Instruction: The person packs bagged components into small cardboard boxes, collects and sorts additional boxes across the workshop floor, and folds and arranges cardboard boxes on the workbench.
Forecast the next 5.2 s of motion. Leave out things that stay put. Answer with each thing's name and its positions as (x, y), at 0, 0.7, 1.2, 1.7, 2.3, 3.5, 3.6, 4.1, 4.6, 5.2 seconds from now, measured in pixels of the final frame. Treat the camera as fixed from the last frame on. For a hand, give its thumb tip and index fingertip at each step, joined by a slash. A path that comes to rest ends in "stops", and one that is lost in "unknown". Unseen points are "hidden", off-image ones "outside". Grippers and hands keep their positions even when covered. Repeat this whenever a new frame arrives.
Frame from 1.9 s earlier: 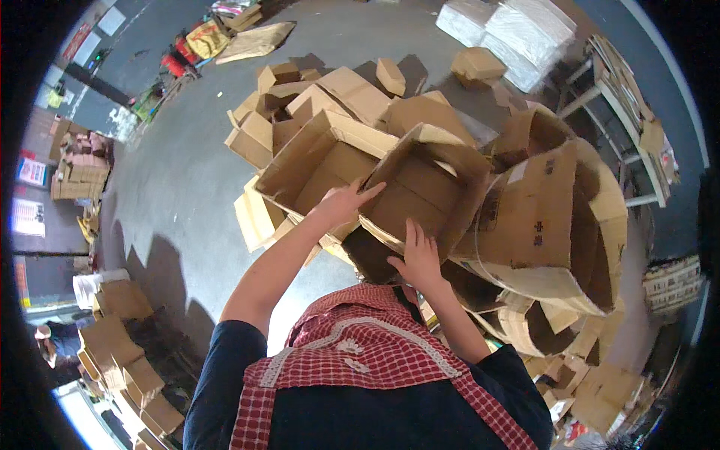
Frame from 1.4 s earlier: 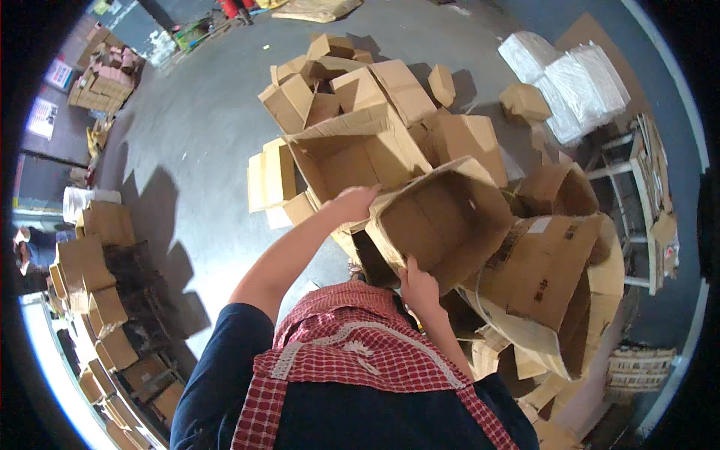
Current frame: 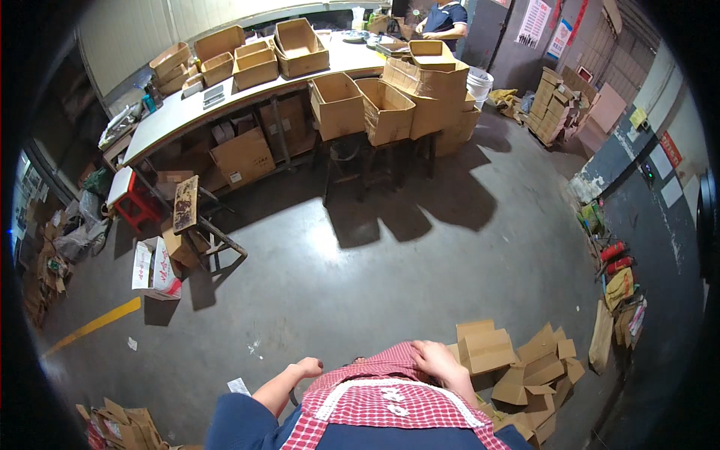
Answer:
bent metal wire hooks: hidden hidden hidden hidden (386, 151) (379, 159) (383, 161) (386, 159) (366, 65) (346, 62)
left hand: (320, 371)/(320, 368) (276, 306)/(259, 303) (262, 287)/(261, 288) (246, 210)/(242, 212) (315, 123)/(305, 125) (317, 133)/(309, 128) (319, 131)/(310, 128) (319, 134)/(310, 130) (325, 130)/(315, 125) (326, 129)/(316, 126)
right hand: (413, 354)/(415, 346) (361, 126)/(356, 105) (359, 122)/(361, 118) (385, 106)/(385, 104) (393, 140)/(398, 139) (387, 158)/(386, 160) (389, 161)/(389, 164) (392, 163)/(391, 165) (374, 73)/(372, 76) (348, 68)/(349, 64)

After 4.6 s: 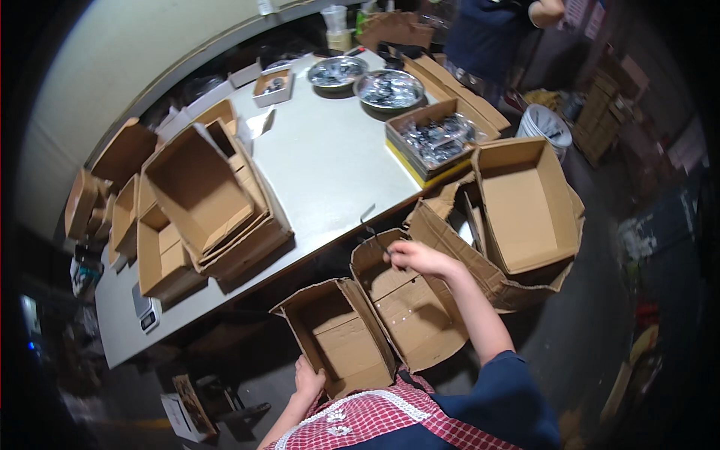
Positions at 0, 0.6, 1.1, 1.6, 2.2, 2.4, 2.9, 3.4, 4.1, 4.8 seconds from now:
deep square cardboard box: (338, 337) (338, 343) (331, 334) (331, 343) (330, 358) (349, 368) (483, 396) (583, 373) outside hidden
long worn cardboard box: (407, 304) (407, 304) (412, 293) (415, 302) (440, 374) (463, 407) outside hidden outside hidden
bent metal wire hooks: (374, 231) (328, 179) stops
left hand: (322, 371)/(305, 356) (325, 374)/(306, 359) (312, 368)/(302, 352) (312, 375)/(303, 358) (297, 384)/(293, 367) (319, 396)/(314, 380) (434, 408)/(439, 396) (561, 365)/(564, 360) (572, 432)/(577, 427) unknown
right hand: (393, 259)/(390, 264) (332, 212)/(334, 193) (396, 364)/(402, 346) (395, 355)/(403, 357) (423, 425)/(430, 425) (460, 447)/(467, 445) outside outside outside unknown

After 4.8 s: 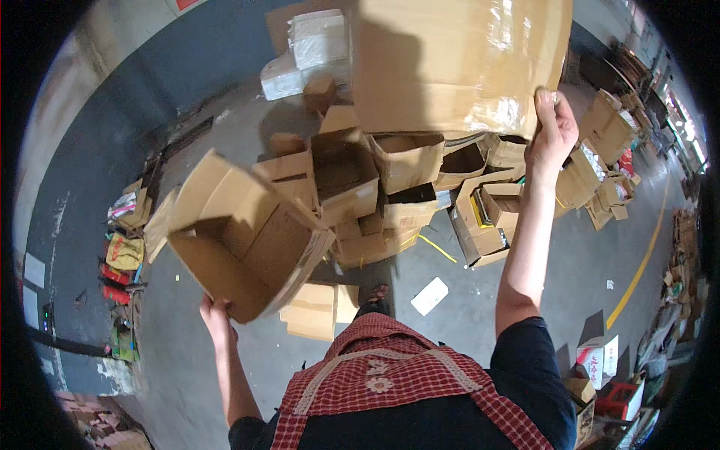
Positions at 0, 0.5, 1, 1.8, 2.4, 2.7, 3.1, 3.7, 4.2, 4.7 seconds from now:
deep square cardboard box: (248, 238) (338, 130) (326, 146) hidden hidden hidden hidden hidden hidden hidden
long worn cardboard box: (456, 62) (418, 73) (418, 75) hidden hidden hidden hidden hidden hidden hidden
left hand: (223, 298)/(220, 285) (311, 150)/(295, 134) (291, 146)/(283, 137) (512, 356)/(519, 362) (544, 449)/outside outside outside unknown
right hand: (537, 95)/(529, 94) (414, 109)/(415, 98) (445, 175)/(450, 157) (463, 407)/(473, 400) outside outside unknown

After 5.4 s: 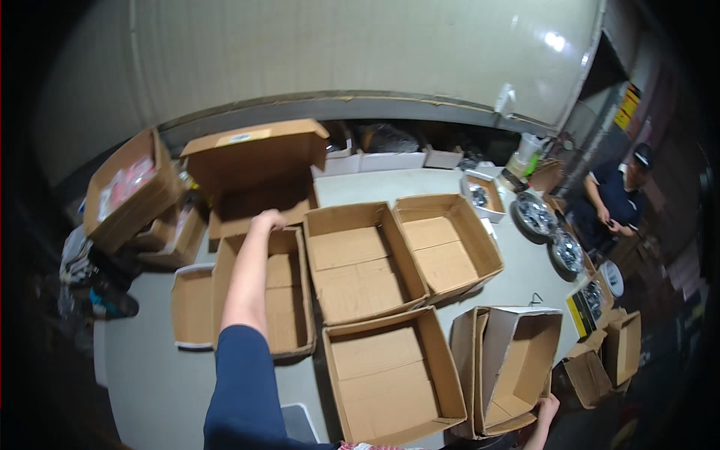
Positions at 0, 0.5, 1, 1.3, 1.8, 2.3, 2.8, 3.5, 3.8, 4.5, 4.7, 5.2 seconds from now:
cardboard shoebox with hinged lid: (259, 180) (255, 162) (370, 236) (367, 318) (338, 281) (280, 405) (275, 365) (266, 332) (272, 352) (271, 356) (283, 346) (312, 286)
left hand: (283, 227)/(281, 225) (263, 197)/(268, 192) (291, 332)/(304, 319) (296, 410)/(304, 407) (269, 413)/(247, 396) (246, 412)/(259, 391) (240, 373)/(201, 353) (216, 239)/(207, 223) (166, 295)/(170, 286) (238, 390)/(248, 371) (256, 377)/(261, 357) (276, 326)/(280, 308)
right hand: (541, 404)/(539, 399) (538, 400)/(538, 394) (551, 382)/(568, 354) (547, 310)/(537, 292) (462, 227)/(460, 214) (435, 429)/(405, 424) (380, 394)/(379, 311) (431, 381)/(406, 358) (383, 415)/(341, 398) (355, 337)/(354, 305) (358, 330)/(357, 298) (397, 276)/(395, 263)

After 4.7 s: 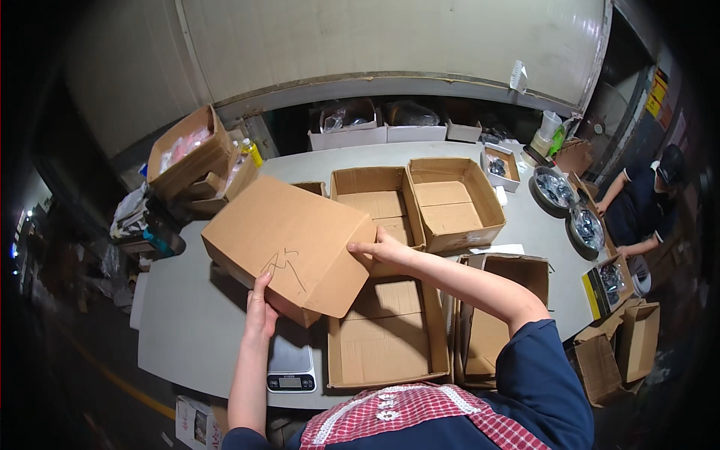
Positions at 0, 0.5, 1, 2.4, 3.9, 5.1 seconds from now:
cardboard shoebox with hinged lid: (289, 247) (313, 196) (339, 169) (422, 127) (403, 124) hidden
left hand: (265, 274)/(276, 271) (285, 228)/(293, 222) (344, 208)/(349, 207) (338, 250)/(321, 239) (339, 241)/(322, 220) (338, 243)/(339, 236)
right hand: (351, 247)/(361, 231) (384, 202)/(392, 201) (407, 188)/(399, 193) (441, 135)/(437, 138) (431, 184)/(430, 184) (445, 249)/(447, 245)

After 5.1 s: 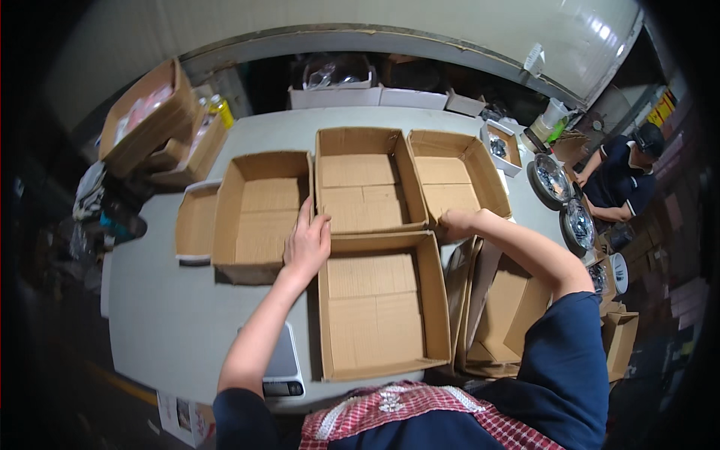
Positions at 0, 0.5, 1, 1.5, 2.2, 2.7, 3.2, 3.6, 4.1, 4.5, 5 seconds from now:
shallow worn cardboard box: (458, 182) (447, 96) (363, 152) (369, 153) (372, 138) (370, 144) (384, 128) (201, 102) hidden outside hidden
shallow rectangular cardboard box: (368, 181) (368, 181) (368, 181) (368, 181) (368, 181) (402, 220) (356, 193) (320, 211) outside outside hidden
small taped cardboard box: (262, 214) (262, 214) (262, 214) (262, 214) (255, 212) (235, 225) (176, 321) outside hidden outside outside
small white cardboard tray: (197, 223) (197, 223) (197, 223) (197, 223) (196, 264) (181, 282) (140, 369) outside outside outside outside
left hand: (325, 229)/(326, 221) (239, 330)/(246, 321) (221, 290)/(202, 262) (219, 272)/(223, 236) (251, 285)/(231, 257) (221, 292)/(219, 277) (175, 376)/(172, 368) outside outside outside outside
right hand: (445, 239)/(445, 232) (421, 169)/(415, 160) (353, 231)/(352, 220) (372, 237)/(353, 211) (338, 224)/(308, 209) (347, 218)/(315, 203) (364, 187)/(343, 167) outside outside unknown

